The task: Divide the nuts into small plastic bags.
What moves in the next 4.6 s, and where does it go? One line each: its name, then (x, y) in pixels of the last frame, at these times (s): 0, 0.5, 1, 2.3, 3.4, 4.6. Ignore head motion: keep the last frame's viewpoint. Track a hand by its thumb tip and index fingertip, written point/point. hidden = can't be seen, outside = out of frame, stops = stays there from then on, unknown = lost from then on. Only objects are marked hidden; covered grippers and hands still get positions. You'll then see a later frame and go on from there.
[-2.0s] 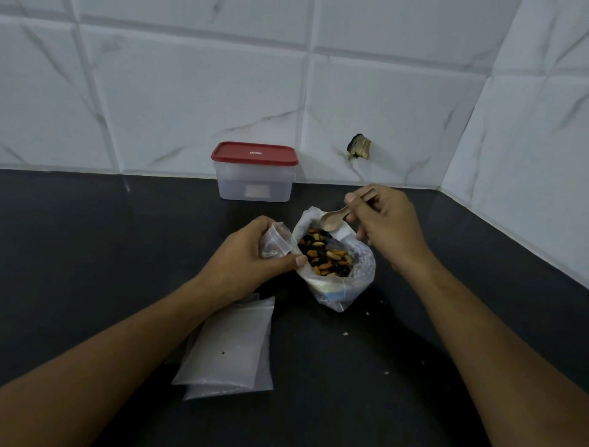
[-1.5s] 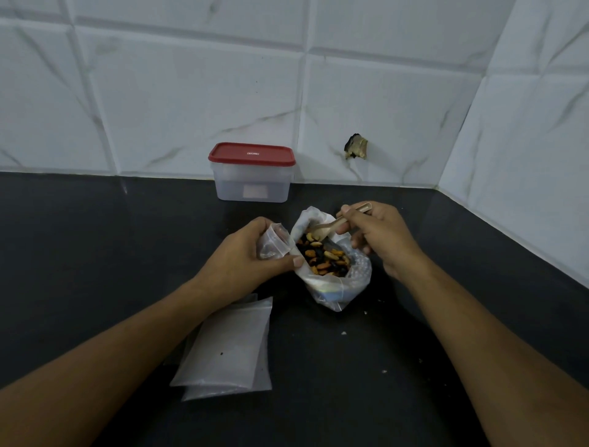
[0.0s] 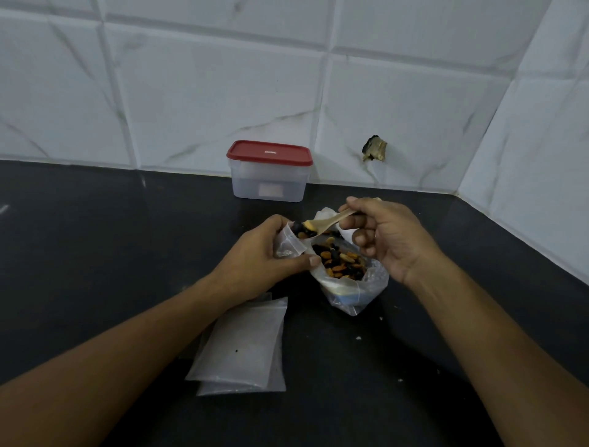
small wooden spoon: (328, 221) (318, 228) (318, 210) (318, 215) (352, 236) hidden
small clear zip bag: (289, 243) (289, 244) (288, 240) (286, 240) (278, 237) (281, 244)
left hand: (316, 256)/(303, 233) (316, 257)/(302, 234) (313, 252)/(300, 227) (313, 251)/(298, 225) (312, 244)/(290, 220) (268, 223)/(274, 216)
right hand: (349, 201)/(339, 211) (314, 233)/(303, 231) (345, 202)/(335, 202) (343, 203)/(332, 207) (371, 203)/(379, 203) (299, 229)/(298, 226)

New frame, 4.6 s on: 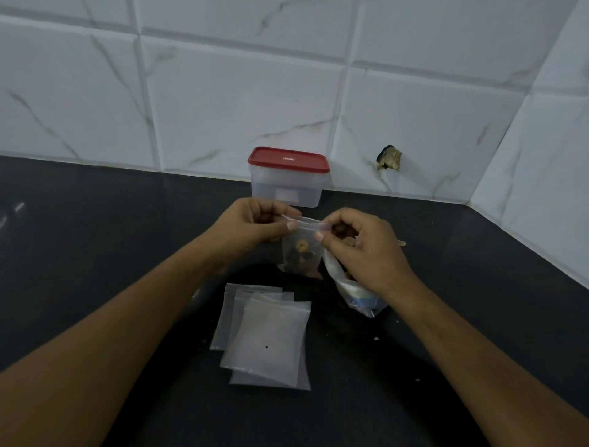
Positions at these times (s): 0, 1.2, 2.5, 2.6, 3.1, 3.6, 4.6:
left hand: (291, 226)/(296, 220) (292, 230)/(292, 228) (293, 229)/(293, 229) (295, 231)/(296, 227) (301, 234)/(297, 235) (303, 232)/(303, 231) (296, 227)/(295, 226)

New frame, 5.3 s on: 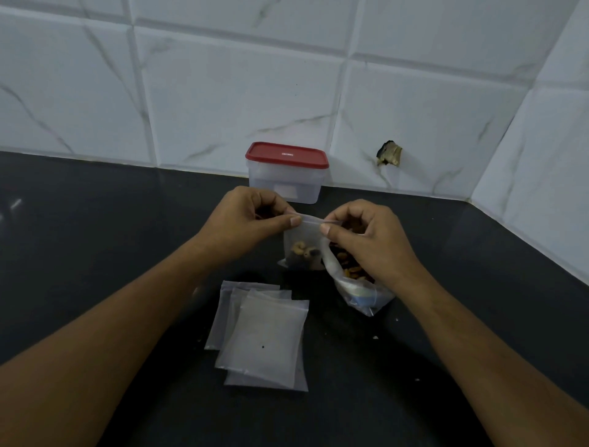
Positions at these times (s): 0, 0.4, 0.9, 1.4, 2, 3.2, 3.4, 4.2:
small clear zip bag: (304, 242) (305, 243) (299, 247) (304, 244) (255, 214) (218, 216) (209, 217) (209, 217)
left hand: (294, 218)/(294, 218) (293, 220)/(289, 217) (300, 228)/(298, 227) (285, 224)/(279, 225) (237, 197)/(232, 189) (252, 211)/(259, 201) (285, 245)/(288, 244) (284, 255)/(288, 254)
right hand: (325, 225)/(327, 224) (331, 226)/(334, 226) (323, 230)/(327, 231) (327, 230)/(330, 231) (331, 230)/(330, 225) (314, 245)/(313, 242) (290, 276)/(297, 271) (292, 295)/(290, 293)

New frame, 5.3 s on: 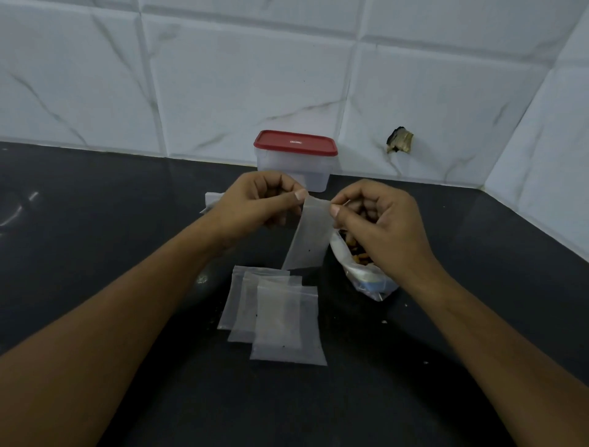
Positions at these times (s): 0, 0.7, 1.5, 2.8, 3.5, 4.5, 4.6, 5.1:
small wooden spoon: (376, 227) (376, 227) (376, 227) (376, 227) (376, 227) (376, 227) (383, 227) (379, 212)
small clear zip bag: (309, 234) (327, 215) (323, 218) (314, 217) (312, 222) (315, 222) (315, 222) (318, 227)
left hand: (301, 195)/(303, 200) (327, 208)/(319, 212) (319, 209)/(312, 219) (335, 245)/(327, 184) (334, 241)/(330, 192) (336, 237)/(334, 199) (336, 239)/(335, 199) (336, 244)/(338, 205)
right hand: (336, 210)/(333, 208) (329, 208)/(332, 198) (329, 211)/(341, 204) (336, 219)/(325, 197) (333, 216)/(321, 206) (380, 219)/(397, 211) (382, 225)/(401, 228) (380, 205)/(376, 202)

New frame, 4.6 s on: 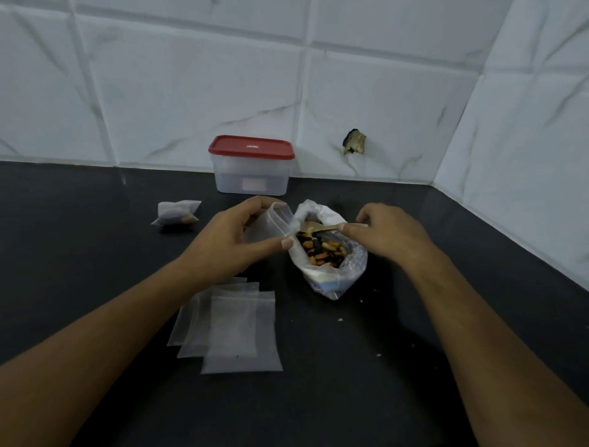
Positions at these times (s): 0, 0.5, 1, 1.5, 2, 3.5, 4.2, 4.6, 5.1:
small wooden spoon: (333, 227) (325, 213) (336, 215) (335, 223) (334, 223) (340, 218) (318, 212) (297, 214) (308, 202)
left hand: (289, 242)/(287, 202) (289, 247)/(291, 208) (292, 249)/(294, 215) (293, 250)/(294, 215) (292, 250)/(293, 216) (291, 250)/(292, 216) (291, 246)/(285, 210) stops
right hand: (337, 224)/(356, 226) (334, 205)/(329, 203) (357, 194)/(343, 204) (357, 208)/(345, 213) (359, 211)/(347, 214) (368, 204)/(356, 207) (342, 193)/(330, 201) (304, 211)/(299, 210) (322, 191)/(317, 195)

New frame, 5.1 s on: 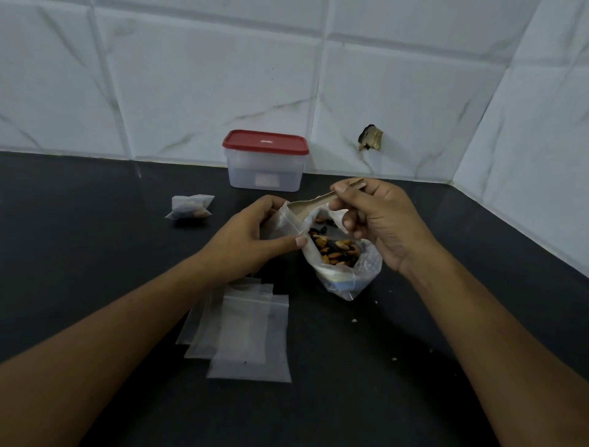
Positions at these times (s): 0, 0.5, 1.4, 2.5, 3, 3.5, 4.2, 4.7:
small wooden spoon: (324, 198) (338, 192) (344, 205) (343, 221) (344, 220) (348, 201) (317, 214) (331, 194)
right hand: (339, 188)/(333, 192) (364, 177)/(354, 181) (355, 198)/(349, 198) (358, 206)/(349, 213) (365, 206)/(354, 212) (373, 188)/(362, 194) (322, 217)/(312, 211) (352, 184)/(343, 184)

